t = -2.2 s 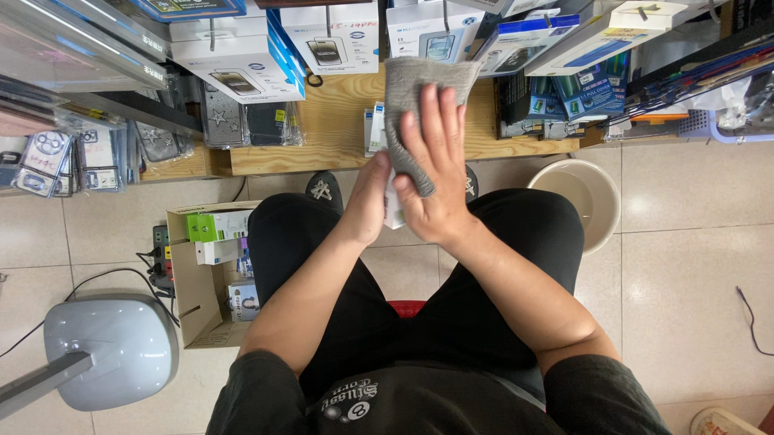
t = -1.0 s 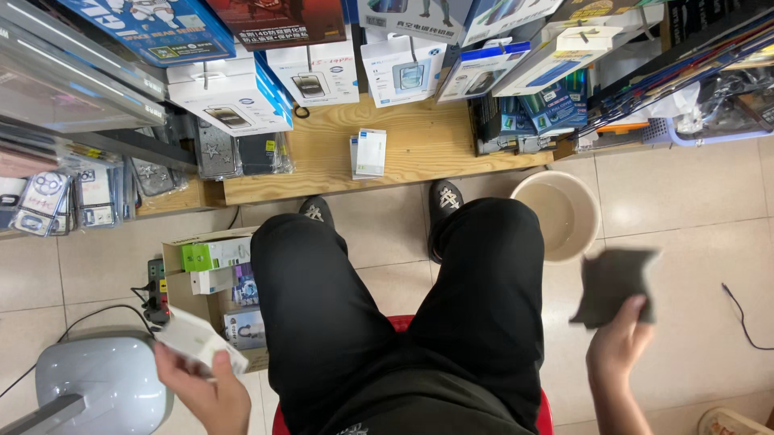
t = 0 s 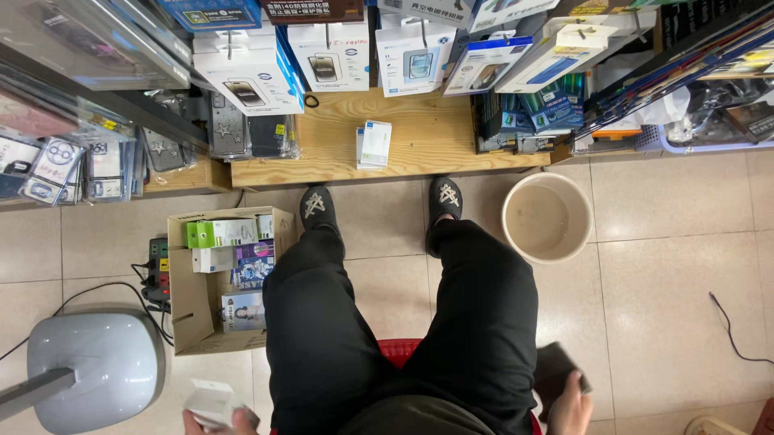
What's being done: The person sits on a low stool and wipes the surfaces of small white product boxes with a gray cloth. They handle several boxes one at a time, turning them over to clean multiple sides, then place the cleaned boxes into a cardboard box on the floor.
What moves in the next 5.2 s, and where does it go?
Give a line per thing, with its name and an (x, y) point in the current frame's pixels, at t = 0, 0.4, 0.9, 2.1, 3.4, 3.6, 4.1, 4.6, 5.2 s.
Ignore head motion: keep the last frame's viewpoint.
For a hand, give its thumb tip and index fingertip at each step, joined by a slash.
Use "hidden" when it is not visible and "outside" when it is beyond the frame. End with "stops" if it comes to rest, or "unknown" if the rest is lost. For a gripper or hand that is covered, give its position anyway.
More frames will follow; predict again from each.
small white product box: (307, 253) (348, 209) (373, 198) (367, 211) (355, 189) (368, 187) (405, 231) (392, 193) (427, 225)
gray cloth: (556, 372) (514, 208) (394, 194) (391, 200) (382, 232) (390, 223) (419, 197) (451, 178) (444, 182)
right hand: (577, 373)/(561, 389) (557, 202)/(538, 212) (382, 248)/(379, 190) (366, 257)/(368, 200) (386, 283)/(370, 228) (362, 272)/(358, 218) (430, 203)/(425, 155) (476, 169)/(462, 174) (477, 185)/(462, 183)

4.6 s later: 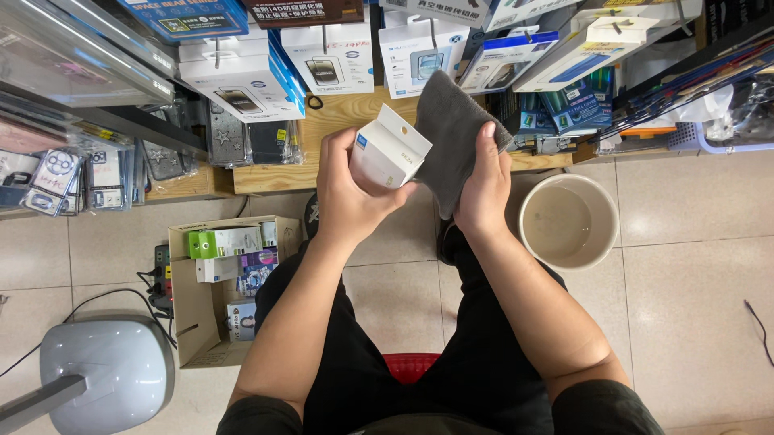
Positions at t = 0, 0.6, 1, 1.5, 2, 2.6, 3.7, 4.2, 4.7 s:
small white product box: (388, 152) (428, 188) (410, 187) (386, 176) (387, 175) (383, 185) (399, 178) (393, 181) (386, 182)
gray cloth: (456, 135) (447, 139) (465, 154) (412, 195) (407, 207) (409, 172) (439, 176) (428, 167) (415, 188)
left hand: (415, 187)/(361, 129) (438, 225)/(430, 164) (408, 218)/(407, 141) (423, 197)/(390, 136) (414, 193)/(382, 135) (407, 197)/(393, 137) (393, 206)/(405, 141) (395, 204)/(398, 140) (393, 193)/(395, 135)
right hand: (484, 120)/(468, 131) (486, 139)/(467, 140) (481, 194)/(459, 154) (415, 251)/(389, 210) (415, 255)/(388, 222) (412, 228)/(386, 191) (448, 181)/(422, 148) (433, 193)/(404, 162) (419, 213)/(389, 184)

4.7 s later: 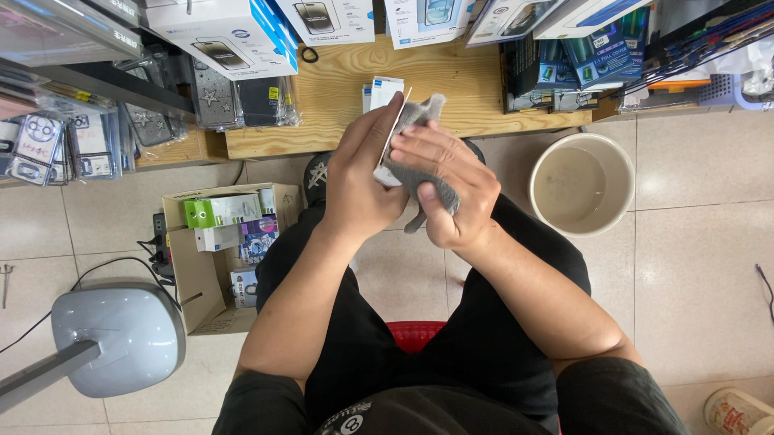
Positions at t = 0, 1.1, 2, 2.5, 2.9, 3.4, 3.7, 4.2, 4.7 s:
small white product box: (389, 151) (408, 165) (414, 205) (413, 210) (396, 184) (383, 159) (395, 159) (403, 159) (393, 157)
gray cloth: (422, 160) (444, 145) (421, 128) (430, 153) (467, 152) (430, 133) (423, 133) (431, 133) (439, 112)
left hand: (396, 163)/(399, 95) (412, 179)/(419, 104) (435, 196)/(442, 169) (421, 211)/(401, 209) (399, 197)/(404, 151) (395, 156)/(385, 92) (406, 153)/(395, 95) (414, 158)/(402, 103) (379, 135)/(384, 93)
right hand: (427, 189)/(393, 154) (437, 158)/(410, 147) (452, 178)/(396, 158) (461, 156)/(405, 170) (505, 122)/(438, 155) (470, 188)/(411, 134) (427, 184)/(398, 127) (437, 152)/(411, 117) (462, 164)/(420, 101)

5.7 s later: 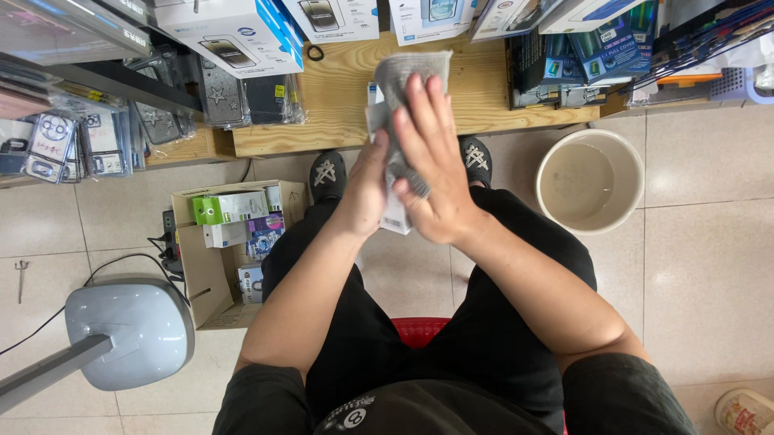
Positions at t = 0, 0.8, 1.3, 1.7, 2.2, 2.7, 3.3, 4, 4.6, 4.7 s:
small white product box: (389, 169) (345, 121) (350, 127) (401, 155) (345, 117) (392, 141) (347, 109) (326, 92) (399, 128) (401, 127)
gray cloth: (409, 109) (377, 140) (380, 128) (442, 108) (401, 145) (427, 102) (393, 123) (399, 138) (440, 105) (446, 101)
left hand: (381, 124)/(410, 97) (321, 100)/(372, 95) (325, 107)/(375, 85) (366, 103)/(406, 115) (311, 99)/(341, 69) (389, 119)/(393, 92) (331, 98)/(342, 70) (300, 80)/(319, 61) (395, 109)/(391, 75) (395, 108)/(390, 76)
right hand: (398, 188)/(393, 112) (360, 228)/(343, 164) (364, 200)/(347, 136) (460, 95)/(430, 50) (406, 192)/(391, 128) (441, 139)/(422, 60) (403, 179)/(382, 110) (422, 182)/(391, 120) (457, 123)/(432, 55) (469, 111)/(439, 45)

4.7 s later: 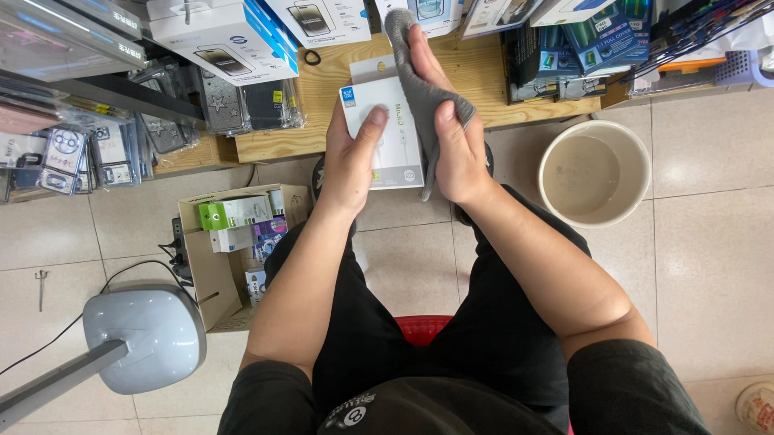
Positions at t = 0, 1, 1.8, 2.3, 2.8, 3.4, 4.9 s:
small white product box: (386, 127) (394, 132) (343, 100) (378, 125) (349, 112) (387, 139) (316, 102)
gray cloth: (422, 99) (424, 96) (374, 123) (430, 97) (383, 130) (434, 103) (358, 149)
left hand: (377, 109)/(374, 77) (390, 121)/(380, 82) (316, 104)/(376, 91) (364, 113)/(369, 79) (340, 98)/(361, 75) (388, 132)/(373, 87) (298, 92)/(299, 83)
right hand: (443, 107)/(414, 44) (437, 126)/(419, 57) (355, 205)/(339, 136) (456, 97)/(427, 52) (365, 189)/(351, 120) (469, 97)/(435, 59) (352, 200)/(339, 146)

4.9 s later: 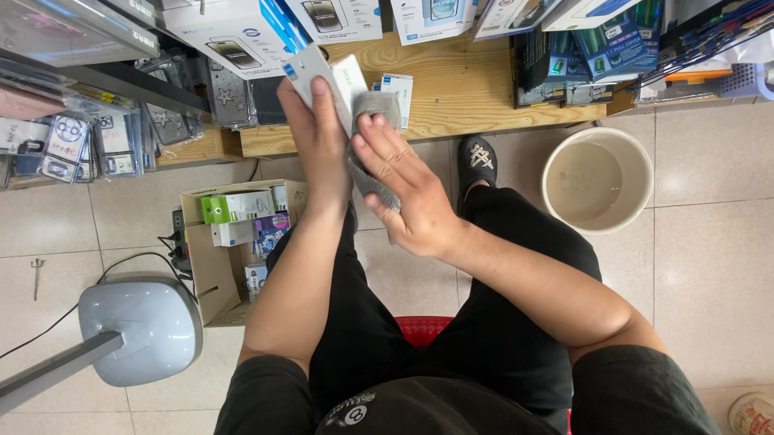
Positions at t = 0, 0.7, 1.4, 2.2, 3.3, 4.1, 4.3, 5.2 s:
small white product box: (333, 97) (377, 117) (310, 94) (375, 123) (311, 98) (343, 99) (372, 112) (367, 88)
gray cloth: (375, 145) (449, 109) (365, 150) (429, 127) (377, 143) (429, 123) (399, 101) (445, 117)
left hand: (317, 86)/(316, 77) (363, 90)/(351, 79) (280, 86)/(283, 72) (395, 129)/(334, 103) (279, 87)/(281, 79) (309, 90)/(337, 76) (347, 100)/(383, 85) (390, 100)/(375, 75)
right hand: (367, 196)/(356, 142) (496, 94)/(452, 66) (370, 201)/(353, 156) (446, 152)/(425, 79) (385, 185)/(364, 140) (450, 131)/(406, 104) (400, 168)/(375, 97) (476, 99)/(434, 74)

